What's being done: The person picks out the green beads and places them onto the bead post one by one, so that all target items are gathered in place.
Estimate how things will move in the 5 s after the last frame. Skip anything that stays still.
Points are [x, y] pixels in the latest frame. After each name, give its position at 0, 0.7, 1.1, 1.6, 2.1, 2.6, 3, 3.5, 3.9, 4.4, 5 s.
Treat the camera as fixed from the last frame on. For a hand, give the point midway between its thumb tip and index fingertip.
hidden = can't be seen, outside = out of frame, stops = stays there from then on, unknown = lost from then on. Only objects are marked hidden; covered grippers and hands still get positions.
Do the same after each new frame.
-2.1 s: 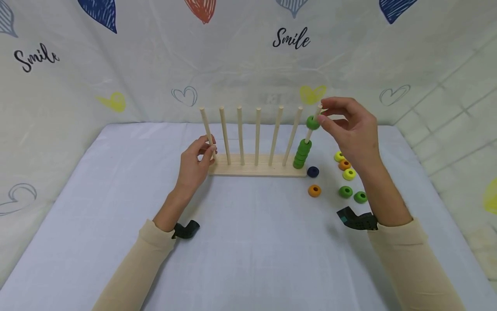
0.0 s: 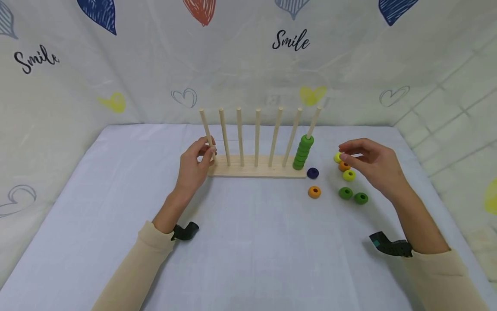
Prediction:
green wooden bead: [361, 198] [361, 198] [361, 198] [361, 198] [361, 198] [358, 200] [354, 190] [351, 178] [346, 167] [343, 156] [338, 144]
right hand: [348, 152] [351, 168] [354, 176] [362, 189] [367, 200] [364, 200] [361, 190] [357, 179] [352, 168] [349, 157] [344, 144]

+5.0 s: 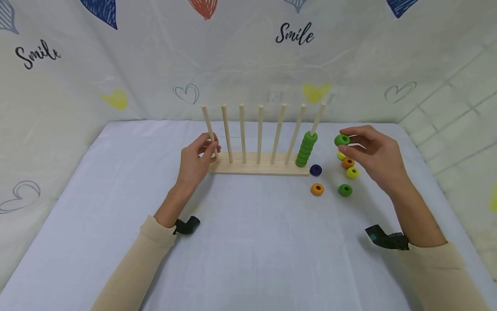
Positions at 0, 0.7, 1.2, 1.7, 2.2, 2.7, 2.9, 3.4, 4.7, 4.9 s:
green wooden bead: [342, 141] [340, 128] [342, 117] [342, 110] [336, 105] [330, 102] [329, 102] [322, 107] [313, 130] [313, 130]
right hand: [348, 141] [346, 127] [349, 116] [349, 109] [342, 103] [336, 100] [335, 100] [329, 105] [336, 129] [340, 132]

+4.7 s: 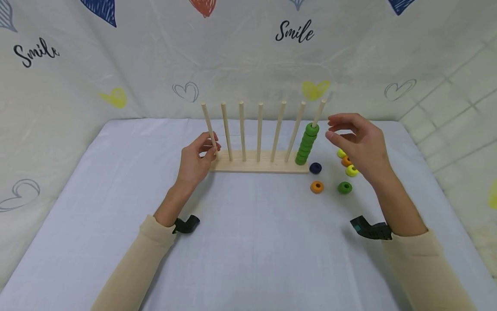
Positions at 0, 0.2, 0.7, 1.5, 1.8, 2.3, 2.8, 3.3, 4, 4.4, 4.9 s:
green wooden bead: [345, 187] [345, 187] [345, 187] [345, 187] [345, 187] [345, 187] [345, 187] [342, 189] [350, 168] [350, 161] [349, 152]
right hand: [336, 127] [340, 130] [343, 142] [344, 161] [346, 168] [348, 178] [348, 188] [347, 191] [355, 170] [355, 161] [354, 155]

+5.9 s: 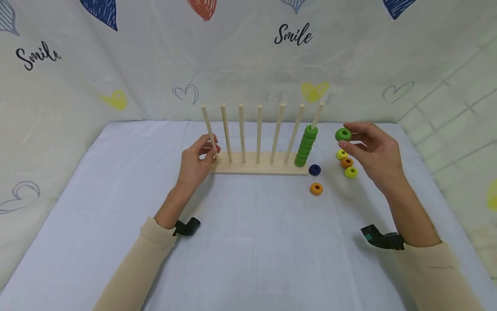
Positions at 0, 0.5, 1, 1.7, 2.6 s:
green wooden bead: [343, 135] [340, 126] [336, 118] [334, 107] [325, 100]
right hand: [349, 135] [348, 126] [345, 118] [343, 107] [334, 100]

